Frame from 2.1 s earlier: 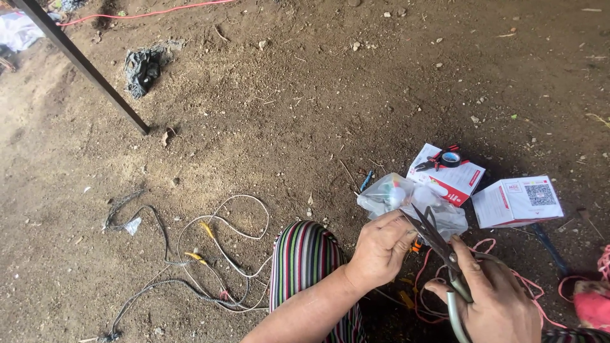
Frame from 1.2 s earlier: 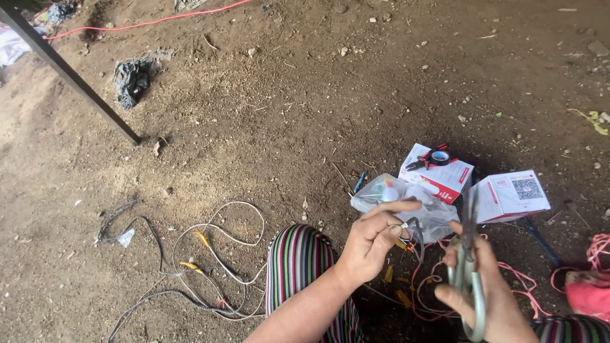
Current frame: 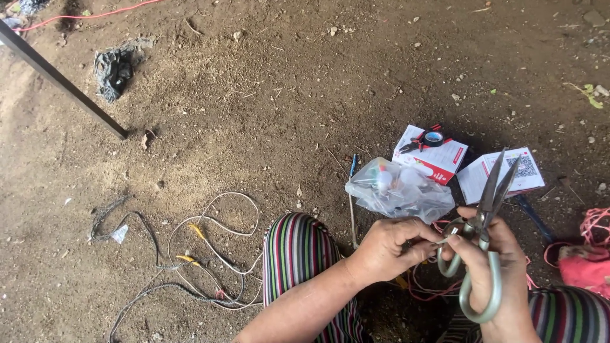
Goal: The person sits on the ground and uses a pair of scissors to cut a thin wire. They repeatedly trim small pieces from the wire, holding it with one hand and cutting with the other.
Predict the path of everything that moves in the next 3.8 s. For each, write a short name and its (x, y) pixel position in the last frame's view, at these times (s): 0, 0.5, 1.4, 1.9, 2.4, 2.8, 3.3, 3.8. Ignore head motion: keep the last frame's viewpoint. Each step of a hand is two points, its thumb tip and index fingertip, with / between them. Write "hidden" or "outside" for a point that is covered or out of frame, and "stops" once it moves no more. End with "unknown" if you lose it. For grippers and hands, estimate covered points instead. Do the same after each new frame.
large scissors with pale green handles: (478, 232) (492, 230) (449, 233) (441, 229) (442, 232) (437, 232) (436, 231) (452, 237)
thin grey-white wire: (441, 241) (444, 239) (411, 210) (402, 209) (398, 211) (394, 209) (394, 208) (403, 205)
left hand: (432, 251)/(436, 243) (432, 247)/(436, 236) (409, 216)/(412, 209) (391, 219)/(399, 217) (394, 219)/(401, 217) (379, 219)/(394, 210) (380, 216)/(392, 207) (395, 219)/(402, 209)
right hand: (451, 244)/(460, 214) (458, 241)/(473, 210) (414, 272)/(457, 206) (423, 254)/(445, 213) (444, 253)/(443, 211) (445, 258)/(438, 209) (455, 244)/(440, 206) (452, 262)/(437, 215)

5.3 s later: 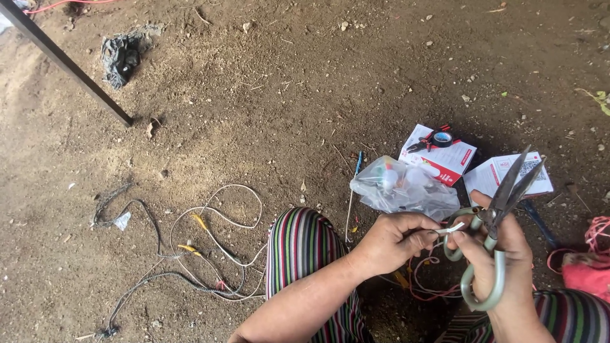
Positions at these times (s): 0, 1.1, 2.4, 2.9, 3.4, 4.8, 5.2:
large scissors with pale green handles: (490, 222) (457, 234) (455, 245) (493, 222) (511, 221) (437, 277) (432, 278)
thin grey-white wire: (445, 230) (418, 212) (419, 213) (447, 229) (451, 234) (387, 220) (386, 221)
left hand: (430, 241)/(439, 232) (408, 223)/(421, 213) (409, 220)/(418, 217) (435, 239)/(441, 231) (436, 238)/(441, 224) (396, 202)/(408, 191) (396, 199)/(410, 192)
right hand: (456, 240)/(473, 195) (426, 272)/(463, 207) (434, 256)/(458, 204) (486, 230)/(463, 205) (478, 242)/(482, 201) (432, 303)/(421, 269) (426, 298)/(412, 266)

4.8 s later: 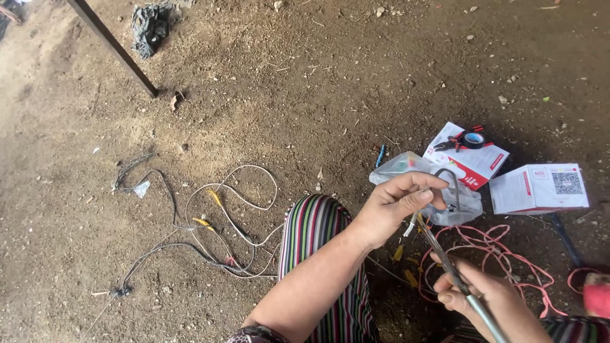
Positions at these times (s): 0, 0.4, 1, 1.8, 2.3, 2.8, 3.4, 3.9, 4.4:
large scissors with pale green handles: (457, 279) (452, 279) (463, 274) (470, 271) (476, 248) (475, 246) (468, 254) (481, 255) (471, 249)
thin grey-white wire: (417, 213) (415, 215) (432, 195) (431, 200) (446, 212) (448, 213) (446, 220) (454, 227) (448, 218)
left hand: (429, 197)/(444, 186) (429, 193)/(446, 187) (429, 192)/(437, 192) (417, 213)/(430, 214) (440, 219)/(448, 221) (437, 226)/(442, 226) (440, 231)/(448, 222) (445, 234)/(451, 229) (443, 222)/(448, 225)
right hand: (449, 304)/(441, 269) (444, 298)/(432, 264) (444, 286)/(442, 256) (443, 290)/(467, 251) (433, 285)/(486, 221) (431, 279)/(490, 219) (446, 272)/(480, 224) (458, 269)/(493, 223) (425, 295)/(484, 220)

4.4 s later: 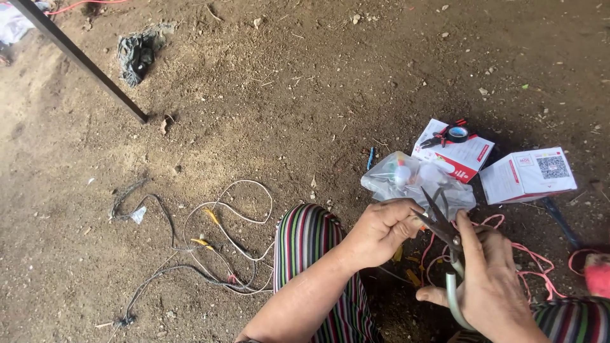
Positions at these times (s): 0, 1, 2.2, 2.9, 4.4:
large scissors with pale green handles: (456, 245) (459, 254) (424, 275) (439, 262) (457, 244)
thin grey-white wire: (424, 218) (427, 222) (406, 195) (406, 199) (426, 213)
left hand: (420, 222)/(426, 225) (420, 232)/(429, 230) (391, 207)/(403, 206) (395, 209)/(401, 212) (416, 218)/(423, 221)
right hand: (417, 296)/(464, 215) (438, 269)/(463, 221) (411, 310)/(422, 246) (421, 302)/(434, 237) (423, 293)/(455, 219)

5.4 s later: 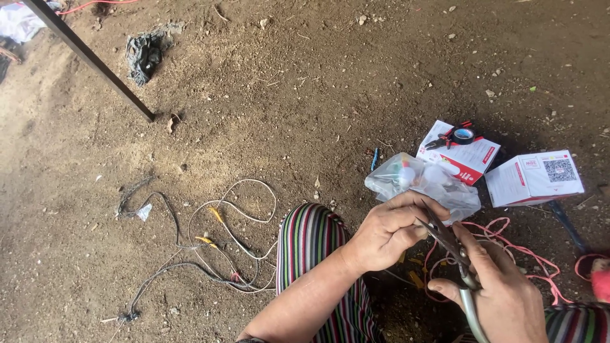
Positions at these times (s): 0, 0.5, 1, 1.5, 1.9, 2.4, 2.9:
large scissors with pale green handles: (461, 257) (461, 263) (470, 270) (458, 250) (476, 256) (475, 260) (474, 260)
thin grey-white wire: (425, 225) (425, 229) (430, 230) (428, 221) (430, 220) (430, 222) (433, 235)
left hand: (424, 232)/(430, 238) (420, 232)/(428, 237) (419, 234)/(418, 241) (424, 232)/(431, 228) (431, 230)/(432, 212) (423, 238)/(442, 216) (435, 242)/(439, 230)
right hand: (433, 292)/(462, 230) (433, 286)/(463, 232) (446, 297)/(464, 234) (424, 303)/(463, 223) (446, 282)/(477, 218) (446, 276)/(470, 223) (446, 274)/(469, 223)

